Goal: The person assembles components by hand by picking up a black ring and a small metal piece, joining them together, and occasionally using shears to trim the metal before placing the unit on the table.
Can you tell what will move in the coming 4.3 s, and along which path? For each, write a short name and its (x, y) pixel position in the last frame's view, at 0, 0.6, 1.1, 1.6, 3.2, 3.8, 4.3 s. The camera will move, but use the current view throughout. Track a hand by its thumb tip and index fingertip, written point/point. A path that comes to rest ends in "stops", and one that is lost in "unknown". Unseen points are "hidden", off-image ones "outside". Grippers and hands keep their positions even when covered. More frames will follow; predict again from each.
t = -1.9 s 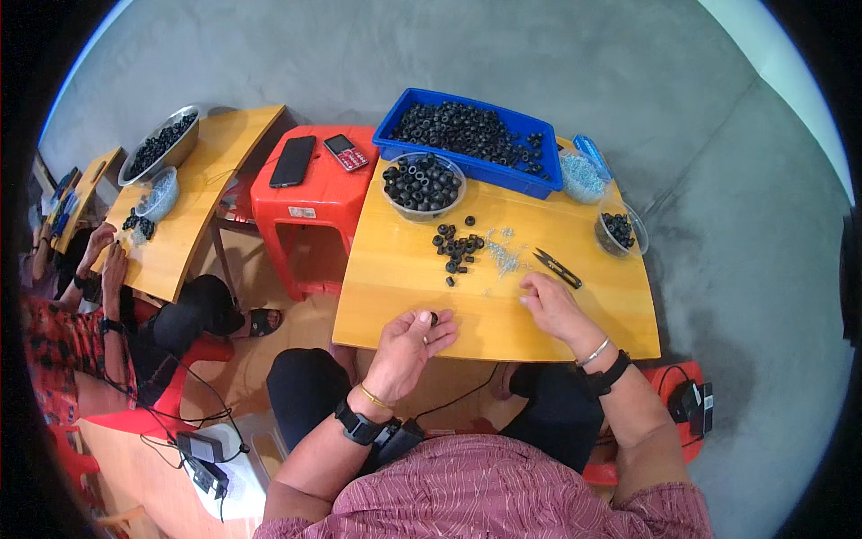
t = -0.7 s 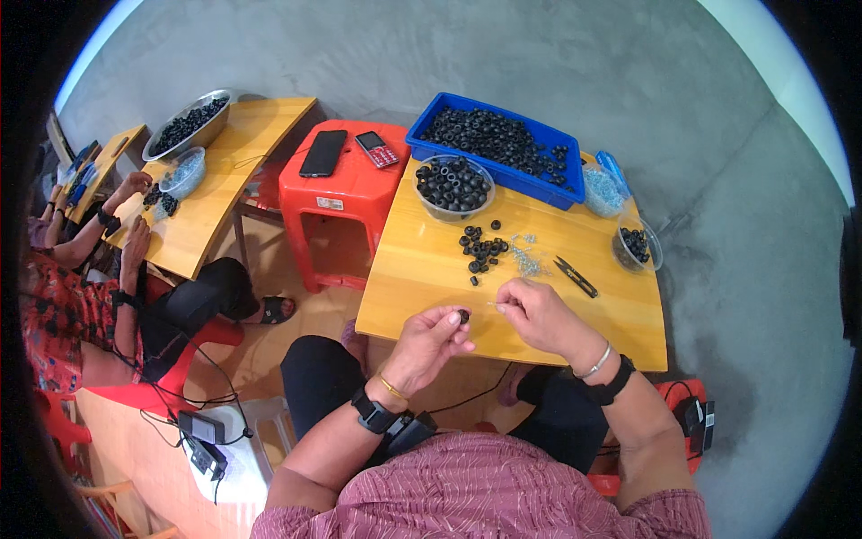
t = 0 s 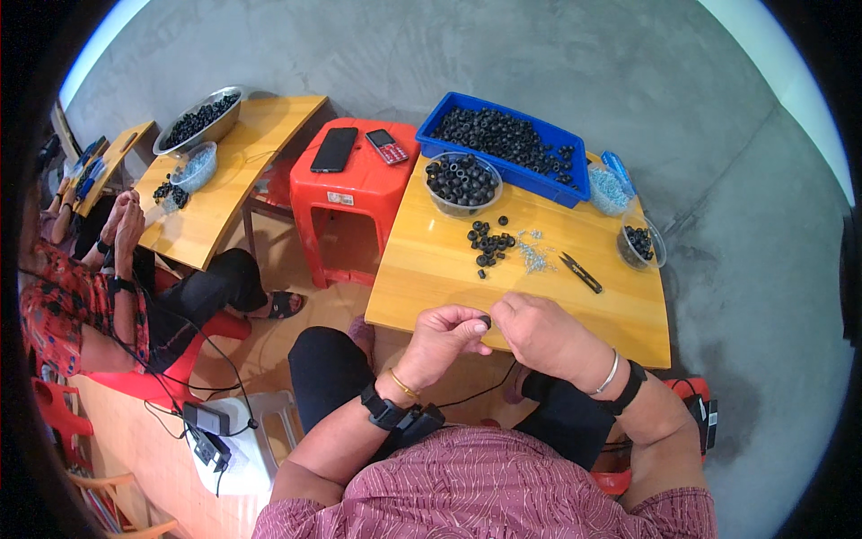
black plastic ring: (483, 322) (475, 316) (460, 310) (482, 320) (487, 336) (485, 344) (488, 351)
small black plastic insert: (482, 274) (482, 274) (485, 273) (502, 320) (493, 341) (490, 348) (492, 355)
left hand: (479, 322)/(485, 318) (469, 316)/(481, 319) (450, 307)/(466, 304) (472, 317)/(486, 314) (478, 331)/(490, 333) (477, 337)/(486, 343) (485, 343)/(490, 352)
right hand: (505, 326)/(507, 322) (497, 300)/(501, 298) (486, 281)/(489, 271) (512, 321)/(511, 313) (497, 347)/(504, 342) (491, 356)/(501, 350) (499, 359)/(485, 345)

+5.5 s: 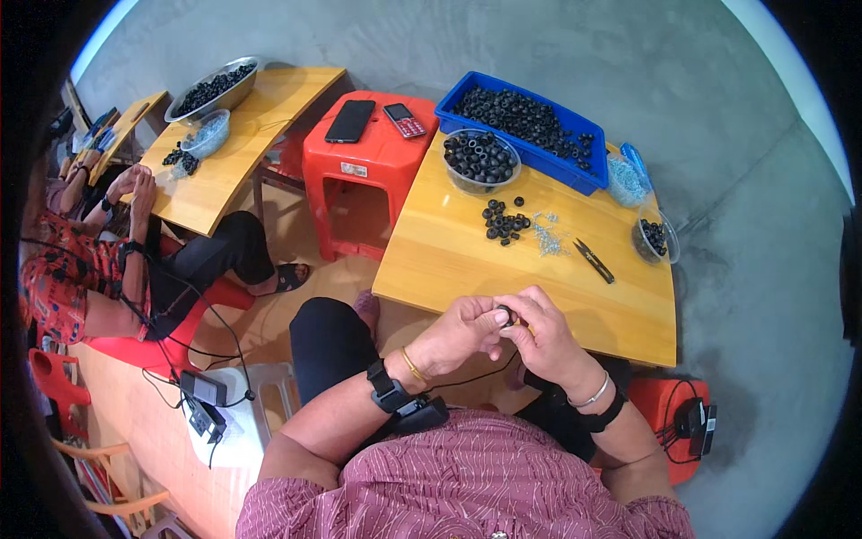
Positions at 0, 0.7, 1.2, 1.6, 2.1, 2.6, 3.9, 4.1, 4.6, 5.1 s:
black plastic ring: (505, 317) (504, 321) (501, 315) (502, 311) (497, 296) (498, 294) hidden hidden (488, 276) (506, 292)
left hand: (507, 312)/(518, 320) (498, 306)/(506, 319) (499, 303)/(502, 319) (498, 303)/(500, 314) (494, 295)/(496, 300) (492, 299)/(494, 295) (489, 308)/(489, 306) (487, 308)/(486, 305) (483, 276)/(490, 282) (501, 293)/(505, 292)
right hand: (508, 328)/(501, 301) (511, 333)/(506, 313) (506, 324)/(501, 305) (510, 320)/(503, 301) (504, 312)/(508, 300) (504, 303)/(508, 301) (500, 301)/(503, 303) (497, 300)/(500, 305) (513, 292)/(514, 292) (518, 298)/(521, 293)

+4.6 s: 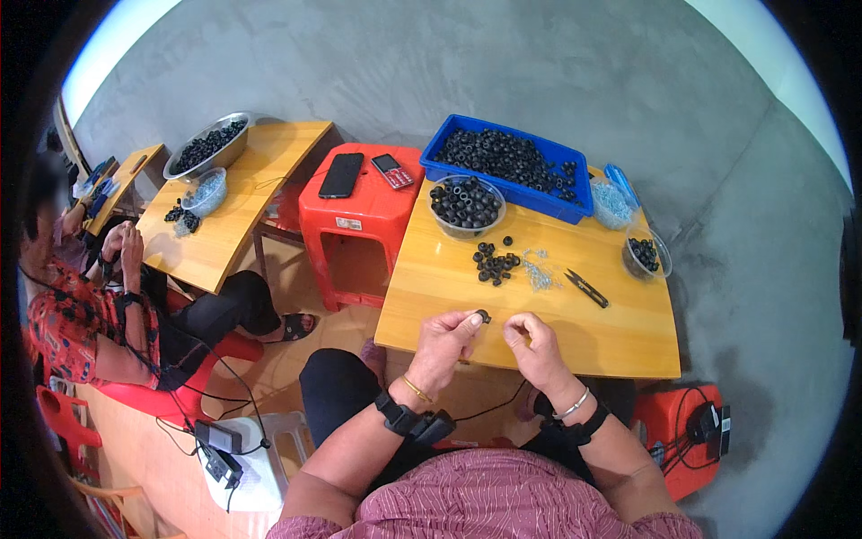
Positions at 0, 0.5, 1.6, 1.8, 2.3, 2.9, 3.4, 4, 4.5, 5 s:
black plastic ring: (482, 317) (500, 331) hidden hidden hidden hidden hidden hidden hidden hidden
black plastic ring: hidden hidden hidden hidden hidden (486, 276) (496, 281) (509, 341) (507, 338) (486, 332)
left hand: (478, 318)/(485, 323) (496, 333)/(499, 331) (496, 340)/(506, 339) (490, 342)/(499, 339) (491, 342)/(502, 338) (495, 341)/(506, 338) (493, 340)/(505, 336) (501, 346)/(513, 335) (501, 338)/(511, 335) (482, 328)/(489, 339)
right hand: (508, 329)/(509, 329) (513, 336)/(515, 330) (654, 255)/(664, 242) (563, 286)/(563, 279) (515, 281)/(516, 273) (495, 282)/(489, 270) (501, 285)/(495, 280) (515, 346)/(506, 332) (513, 349)/(512, 334) (586, 290)/(591, 279)

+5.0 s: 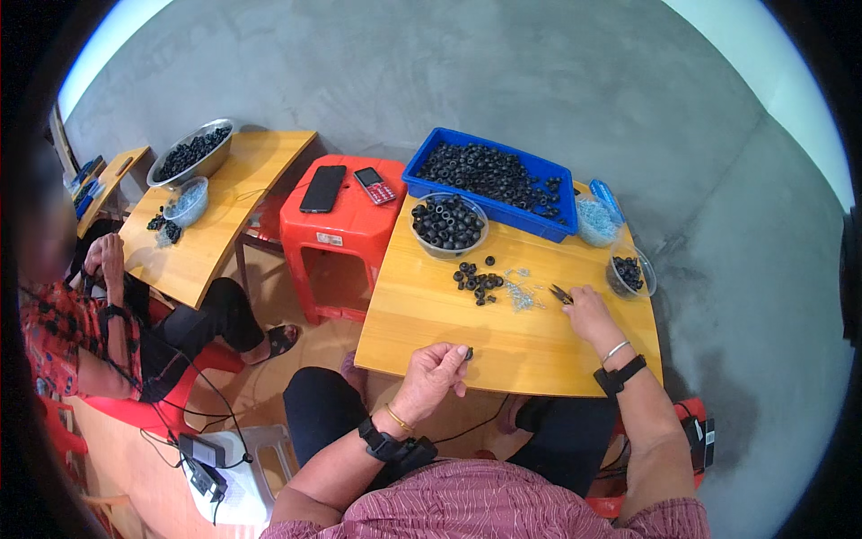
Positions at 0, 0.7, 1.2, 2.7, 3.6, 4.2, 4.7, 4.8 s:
black thread snips: (566, 298) (549, 351) (504, 381) (496, 385) stops
black plastic ring: (467, 353) (460, 361) (467, 366) (479, 376) stops
left hand: (464, 350)/(470, 360) (451, 358)/(471, 359) (460, 366)/(474, 361) (470, 378)/(484, 369) (479, 377)/(485, 364) stops
right hand: (569, 307)/(574, 296) (553, 358)/(546, 344) (513, 393)/(502, 374) (502, 399)/(501, 383) (503, 389)/(486, 394) (497, 397)/(496, 384) stops

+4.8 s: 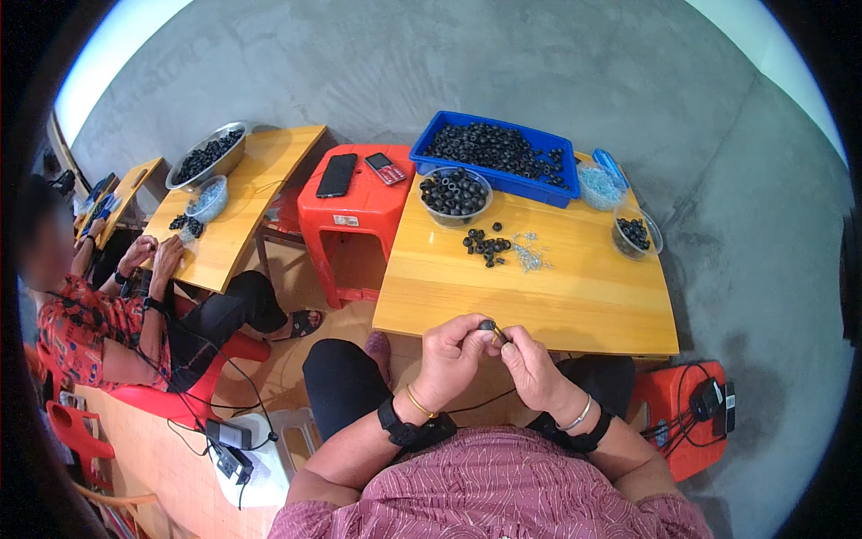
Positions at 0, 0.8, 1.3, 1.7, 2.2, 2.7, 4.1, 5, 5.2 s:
black thread snips: (501, 336) (503, 325) (511, 330) (512, 332) (508, 335) (513, 332) (508, 327) (506, 301) (511, 300)
black plastic ring: (486, 325) (490, 312) (495, 322) (495, 320) (490, 323) (499, 325) (499, 314) (498, 291) (501, 293)
small black plastic insert: hidden hidden hidden hidden hidden hidden (503, 310) (501, 286) (504, 288)
left hand: (489, 332)/(493, 324) (488, 318)/(487, 309) (494, 329)/(499, 321) (490, 325)/(501, 321) (488, 331)/(497, 325) (498, 331)/(504, 325) (494, 314)/(503, 320) (491, 285)/(498, 296) (493, 288)/(501, 299)
right hand: (504, 348)/(501, 339) (511, 329)/(498, 344) (510, 342)/(516, 328) (515, 343)/(513, 334) (512, 347)/(514, 337) (517, 343)/(517, 334) (516, 326)/(506, 337) (509, 301)/(505, 315) (515, 304)/(514, 304)

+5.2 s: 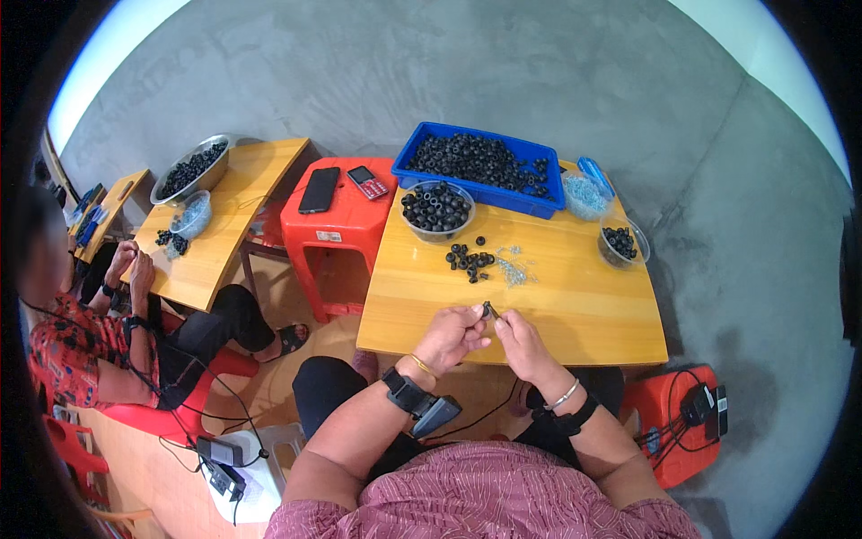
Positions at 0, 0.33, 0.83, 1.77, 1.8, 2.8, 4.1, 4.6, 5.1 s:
black thread snips: (496, 317) (499, 323) (508, 307) (573, 285) (573, 284) hidden (577, 293) stops
black plastic ring: (485, 310) (487, 314) (485, 310) (474, 322) (474, 324) (470, 329) (476, 337) (485, 342) (493, 348)
left hand: (477, 305)/(485, 315) (482, 310)/(490, 320) (486, 312)/(492, 316) (471, 324)/(479, 324) (470, 324)/(477, 324) (469, 332)/(475, 330) (471, 339)/(481, 332) (479, 347)/(489, 338) (488, 355)/(496, 345)
right hand: (499, 320)/(499, 321) (503, 322)/(498, 338) (509, 310)/(507, 321) (572, 294)/(580, 285) (573, 295)/(580, 286) (540, 284)/(544, 282) (531, 318)/(534, 312) (520, 332)/(511, 335) (511, 341)/(510, 336)

